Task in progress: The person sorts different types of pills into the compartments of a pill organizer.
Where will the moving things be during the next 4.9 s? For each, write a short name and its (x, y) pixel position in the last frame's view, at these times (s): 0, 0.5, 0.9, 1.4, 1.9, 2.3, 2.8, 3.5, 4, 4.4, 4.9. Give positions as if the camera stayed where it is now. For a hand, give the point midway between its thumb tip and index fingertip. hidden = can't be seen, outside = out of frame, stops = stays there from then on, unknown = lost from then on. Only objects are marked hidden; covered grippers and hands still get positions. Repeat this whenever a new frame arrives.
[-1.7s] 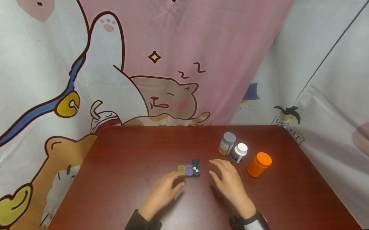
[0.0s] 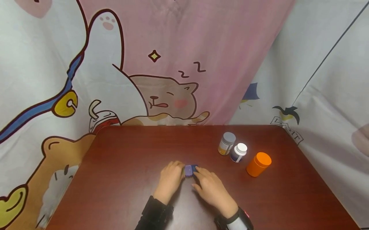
white pill bottle with dark label: (238, 153) (238, 153) (238, 153) (238, 153) (238, 153) (238, 153) (238, 153) (238, 153) (238, 153) (236, 154) (233, 162)
white bottle cap: (242, 148) (242, 148) (242, 148) (242, 148) (242, 148) (242, 148) (242, 148) (242, 148) (242, 148) (237, 148) (236, 156)
left hand: (183, 173) (184, 173) (183, 174) (182, 174) (182, 173) (183, 174) (183, 174) (183, 174) (184, 172) (182, 171) (183, 181)
right hand: (193, 181) (192, 182) (191, 180) (188, 174) (186, 173) (190, 172) (186, 161) (199, 168) (231, 153) (238, 149) (236, 158)

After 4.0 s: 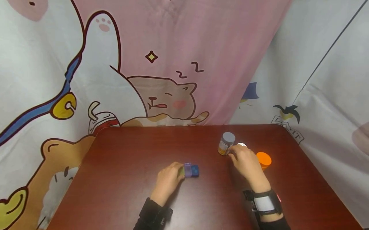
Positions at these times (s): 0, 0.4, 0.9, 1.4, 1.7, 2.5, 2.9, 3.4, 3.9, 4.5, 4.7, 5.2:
white pill bottle with dark label: (238, 148) (235, 154) (231, 163) (200, 193) (191, 196) (194, 194) (194, 194) (194, 195) (194, 196) stops
white bottle cap: (242, 145) (236, 148) (235, 156) (202, 187) (195, 191) (195, 190) (195, 189) (195, 190) (195, 192) stops
left hand: (183, 173) (181, 172) (182, 182) (195, 193) (199, 197) (198, 196) (198, 195) (198, 196) (198, 198) (198, 200) stops
right hand: (230, 154) (237, 149) (235, 158) (201, 188) (192, 195) (191, 193) (191, 192) (191, 194) (192, 196) stops

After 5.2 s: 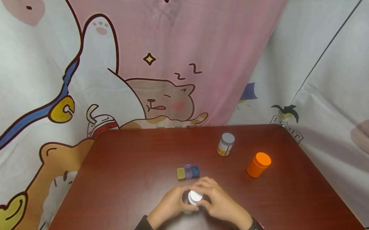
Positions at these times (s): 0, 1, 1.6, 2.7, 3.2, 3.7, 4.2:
right hand: (191, 199) (194, 202) (193, 198) (191, 200) (200, 200) (195, 201) (190, 198)

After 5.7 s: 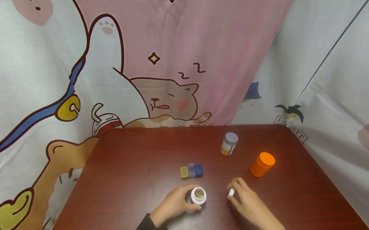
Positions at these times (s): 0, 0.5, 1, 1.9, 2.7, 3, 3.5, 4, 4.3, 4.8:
white pill bottle with dark label: (198, 197) (198, 197) (198, 198) (198, 198) (201, 184) (201, 173) (200, 170) stops
white bottle cap: (231, 192) (247, 194) (253, 193) stops
left hand: (200, 201) (201, 202) (195, 203) (185, 177) stops
right hand: (228, 196) (245, 200) (253, 198) (210, 201) (198, 187) (199, 177) (198, 171) stops

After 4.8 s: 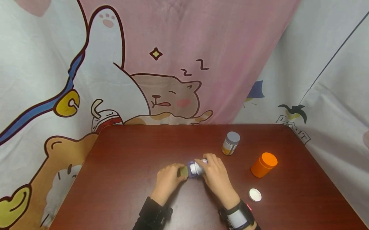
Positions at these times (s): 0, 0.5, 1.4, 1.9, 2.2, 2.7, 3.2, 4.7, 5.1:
white pill bottle with dark label: (199, 167) (199, 167) (197, 168) (197, 167) (197, 168) (196, 168) (198, 168) (199, 188) (198, 193)
right hand: (199, 168) (199, 168) (199, 166) (198, 166) (198, 165) (198, 165) (199, 166) (197, 192) (196, 197)

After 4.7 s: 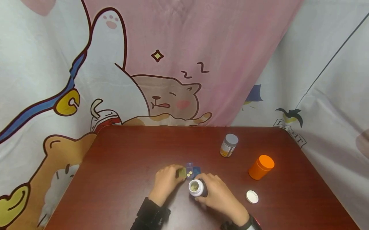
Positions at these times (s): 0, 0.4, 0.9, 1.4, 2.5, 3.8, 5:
white bottle cap: (252, 197) (252, 197) (252, 197) (252, 197) (251, 195) (205, 179) (197, 189)
left hand: (183, 176) (183, 176) (183, 176) (177, 177) (197, 197) stops
right hand: (195, 193) (194, 198) (194, 197) (196, 197) (244, 194) (201, 180) (195, 194)

